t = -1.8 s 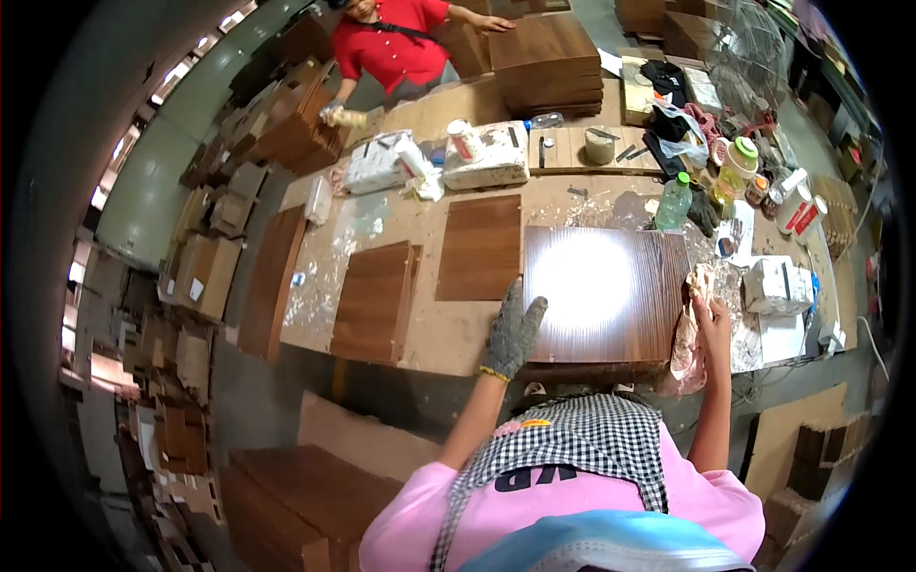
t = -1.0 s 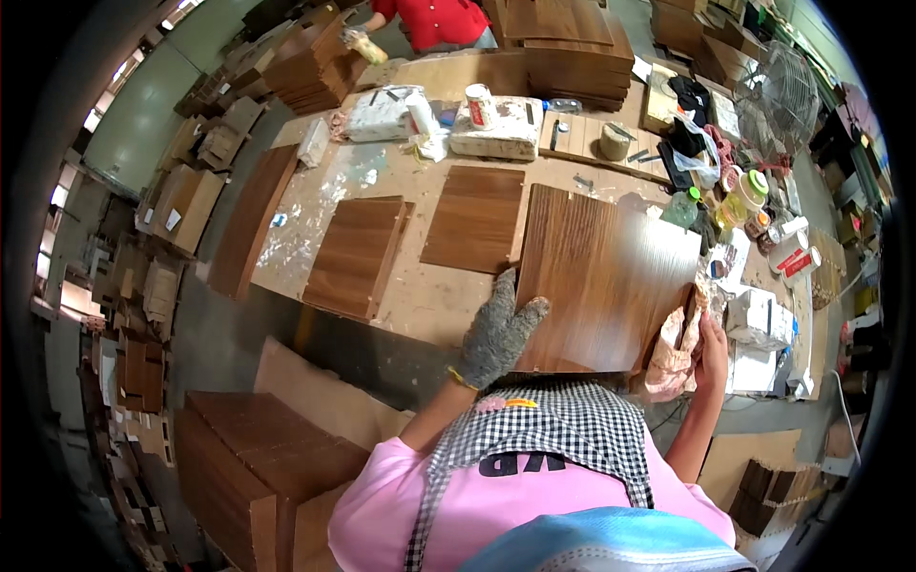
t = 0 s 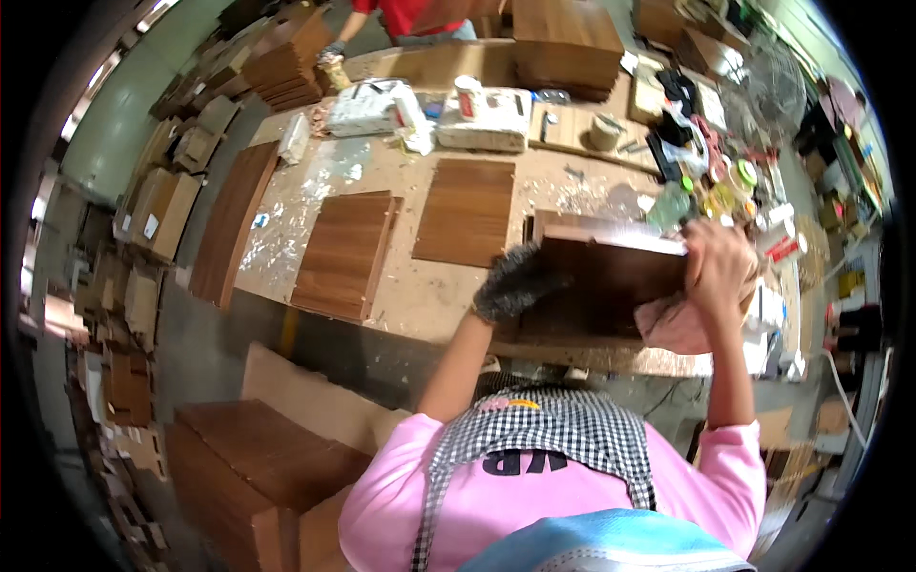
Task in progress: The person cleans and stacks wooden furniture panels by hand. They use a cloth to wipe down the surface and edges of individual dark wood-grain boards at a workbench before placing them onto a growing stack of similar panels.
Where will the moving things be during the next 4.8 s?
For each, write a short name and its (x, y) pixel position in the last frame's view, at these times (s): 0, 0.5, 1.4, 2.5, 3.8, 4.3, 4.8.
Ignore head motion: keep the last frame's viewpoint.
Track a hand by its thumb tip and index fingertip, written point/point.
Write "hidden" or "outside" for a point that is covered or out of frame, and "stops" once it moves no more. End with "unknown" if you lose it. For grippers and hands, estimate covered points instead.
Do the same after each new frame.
dark wood-grain panel: (608, 283) (674, 279) (607, 311) (649, 281) (343, 230) (334, 262) (341, 249)
pale pink wiping cloth: (680, 317) (503, 254) (668, 305) (693, 264) (628, 303) (700, 323) (725, 337)
left hand: (563, 285)/(568, 256) (560, 255)/(567, 237) (541, 291)/(540, 274) (617, 296)/(608, 272) (321, 280)/(326, 266) (329, 285)/(328, 281) (435, 293)/(445, 272)
right hand: (677, 239)/(690, 233) (502, 229)/(519, 186) (728, 305)/(722, 283) (785, 250)/(763, 221) (652, 273)/(635, 297) (742, 295)/(727, 282) (784, 284)/(774, 263)

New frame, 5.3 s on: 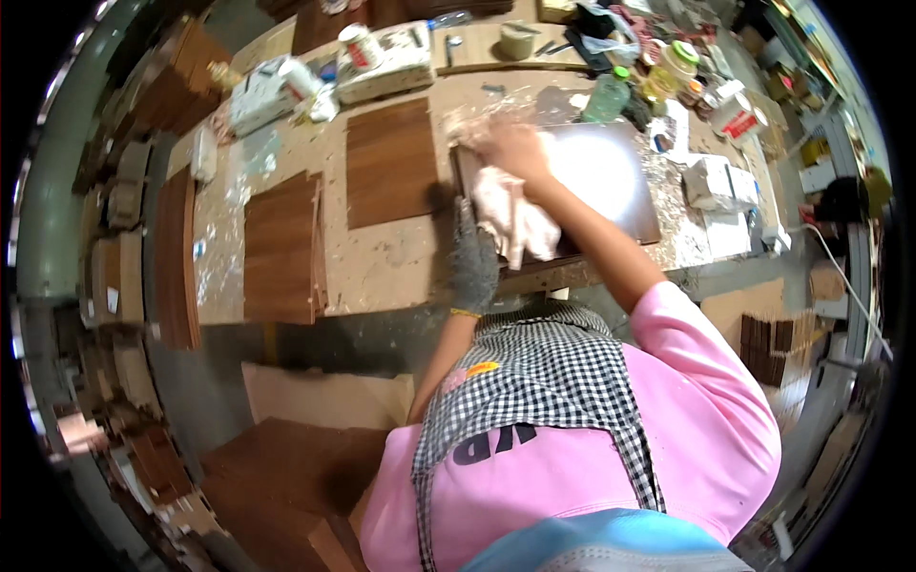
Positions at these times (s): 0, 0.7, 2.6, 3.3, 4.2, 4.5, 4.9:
dark wood-grain panel: (565, 189) (565, 189) (588, 177) (584, 171) (581, 172) stops
pale pink wiping cloth: (508, 207) (615, 157) (600, 116) (650, 217) stops
dark grey work glove: (634, 101) (634, 101) (634, 101) (634, 101) (622, 93) (618, 99) (614, 106)
left hand: (489, 233)/(462, 201) (472, 225)/(439, 198) (560, 142)/(529, 128) (558, 142)/(528, 130) (557, 142)/(527, 134) (555, 146)/(530, 135) (552, 148)/(528, 139)
right hand: (485, 153)/(493, 144) (647, 112)/(646, 120) (601, 126)/(601, 116) (648, 149)/(654, 145) (623, 100)/(628, 89) (581, 79)/(597, 66) (604, 67)/(610, 68)

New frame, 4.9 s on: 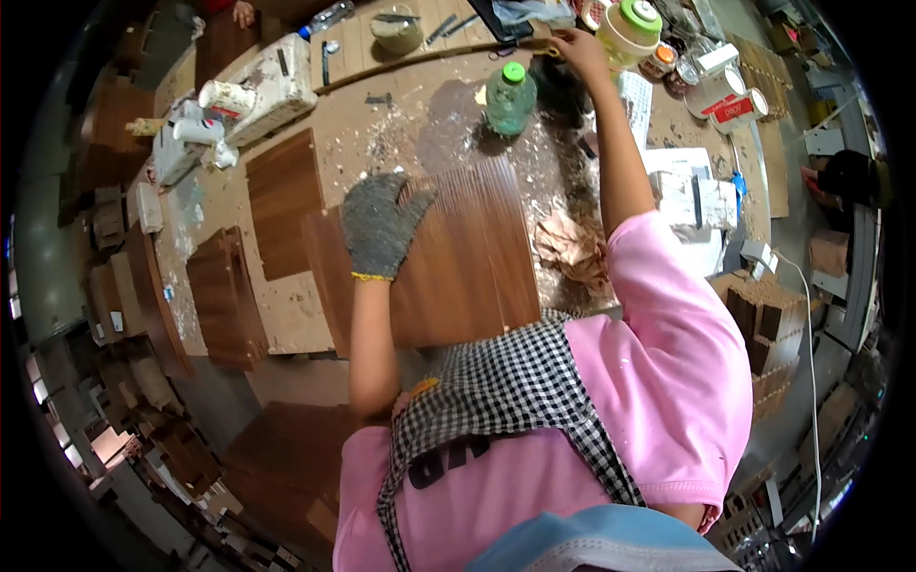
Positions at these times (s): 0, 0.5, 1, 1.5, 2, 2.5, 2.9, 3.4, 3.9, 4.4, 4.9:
dark wood-grain panel: (429, 260) (434, 261) (434, 263) (435, 263) (440, 257) (444, 266) (438, 244) (443, 197) (437, 229) (448, 256) (447, 264)
small blue sanding block: (590, 144) (595, 132) (520, 155) (534, 218) (574, 323) (575, 332) (537, 344) (535, 386) (568, 373) (545, 313) (471, 331)
left hand: (431, 196)/(403, 184) (437, 185)/(405, 173) (437, 184)/(406, 172) (438, 180)/(406, 164) (438, 174)/(408, 152) (442, 178)/(414, 166) (434, 169)/(416, 141) (457, 158)/(441, 129) (451, 172)/(429, 135) (460, 189)/(432, 146) (373, 194)/(348, 153)
right hand: (547, 38)/(558, 37) (590, 143)/(602, 125) (529, 171)/(529, 144) (546, 235)/(544, 207) (571, 339)/(584, 318) (562, 337)/(583, 326) (505, 370)/(525, 357) (520, 395)/(539, 387) (557, 378)/(579, 370) (538, 324)/(559, 314) (463, 341)/(477, 330)

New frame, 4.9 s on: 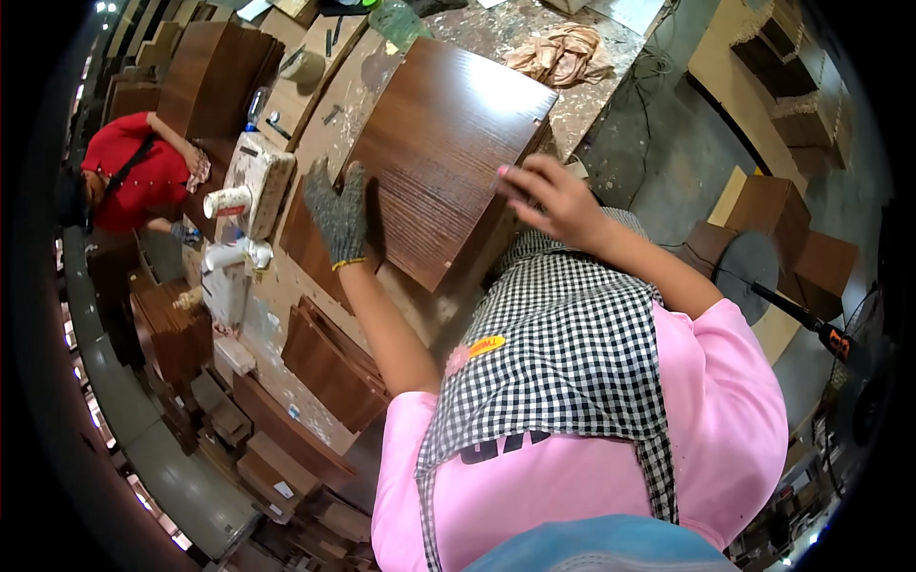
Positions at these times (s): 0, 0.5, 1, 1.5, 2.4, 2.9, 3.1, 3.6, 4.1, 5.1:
dark wood-grain panel: (447, 157) (444, 160) (447, 162) (407, 187) (410, 201) (404, 203) (409, 197) (408, 196) (419, 171) (426, 190)
pale pink wiping cloth: (561, 56) (561, 56) (561, 56) (561, 56) (561, 56) (561, 56) (561, 56) (561, 56) (561, 56) (365, 118)
small blue sanding block: (512, 186) (504, 191) (438, 279) (420, 292) (325, 198) (372, 107) (336, 171) (415, 26) outside outside
left hand: (357, 169)/(318, 162) (363, 179)/(340, 177) (370, 169)/(344, 167) (413, 268)/(387, 255) (440, 266)/(403, 259) (447, 266)/(410, 257) (436, 274)/(403, 265) (424, 287)/(395, 276) (417, 296)/(399, 281) (356, 210)/(327, 225)
right hand: (517, 204)/(508, 172) (517, 198)/(507, 167) (465, 281)/(445, 265) (463, 281)/(431, 292) (334, 186)/(324, 183) (384, 91)/(377, 87) (350, 157)/(336, 153) (429, 23)/(413, 16) outside (362, 118)/(366, 108)

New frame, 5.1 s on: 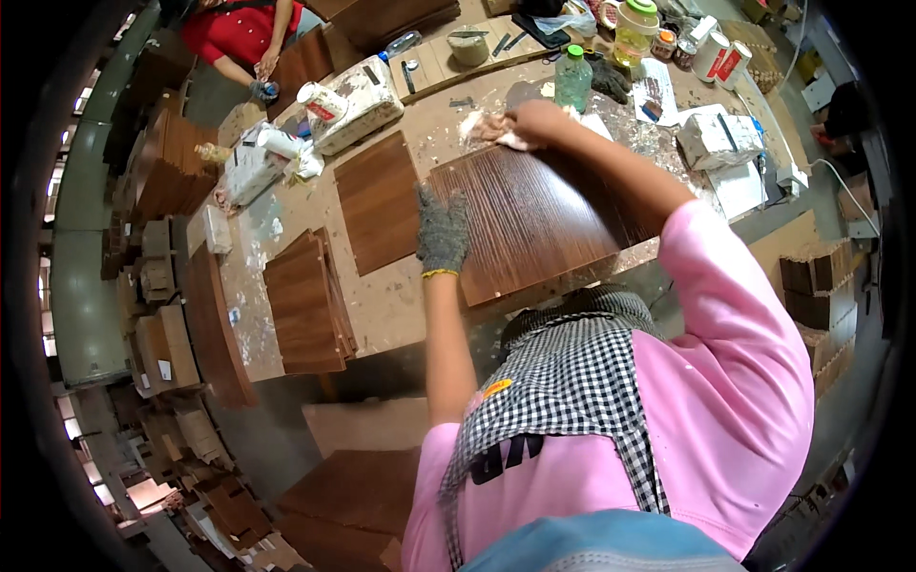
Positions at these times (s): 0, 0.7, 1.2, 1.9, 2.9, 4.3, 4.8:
dark wood-grain panel: (532, 217) (540, 208) (550, 202) (542, 204) (531, 207) stops
pale pink wiping cloth: (508, 130) (575, 98) (593, 108) (600, 59) (585, 99) (606, 136) (507, 195)
left hand: (458, 191)/(418, 184) (462, 185)/(425, 163) (515, 155)/(494, 141) (512, 154)/(491, 151) (484, 225)/(428, 209) (477, 221)/(433, 206) (476, 262)/(454, 243)
right hand: (503, 128)/(508, 122) (586, 105)/(579, 85) (588, 98)/(587, 95) (587, 47)/(593, 27) (570, 86)/(573, 68) (611, 127)/(608, 119) (526, 217)/(520, 202)

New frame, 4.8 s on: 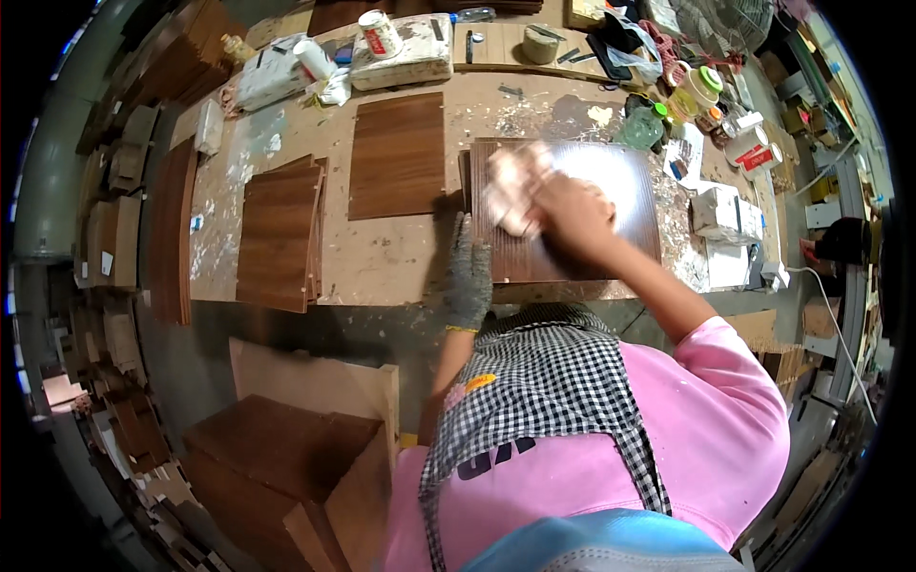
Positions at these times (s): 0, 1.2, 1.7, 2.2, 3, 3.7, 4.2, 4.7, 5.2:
pale pink wiping cloth: (527, 190) (571, 263) (549, 261) (691, 260) (638, 131) (647, 181) (656, 227) stops
small blue sanding block: (678, 169) (678, 169) (678, 169) (678, 169) (678, 169) (678, 169) (666, 166) (666, 145) (643, 138)
left hand: (483, 243)/(465, 217) (472, 286)/(461, 240) (448, 274)/(468, 244) (525, 186)/(542, 163) (592, 152)/(569, 134) (578, 149)/(559, 139) (538, 157)/(515, 126) unknown
right hand: (541, 217)/(538, 201) (591, 278)/(590, 250) (569, 281)/(557, 254) (699, 264)/(703, 252) (625, 126)/(629, 117) (640, 167)/(638, 170) (668, 168)/(671, 164) (665, 157)/(662, 138) (647, 150)/(634, 132)

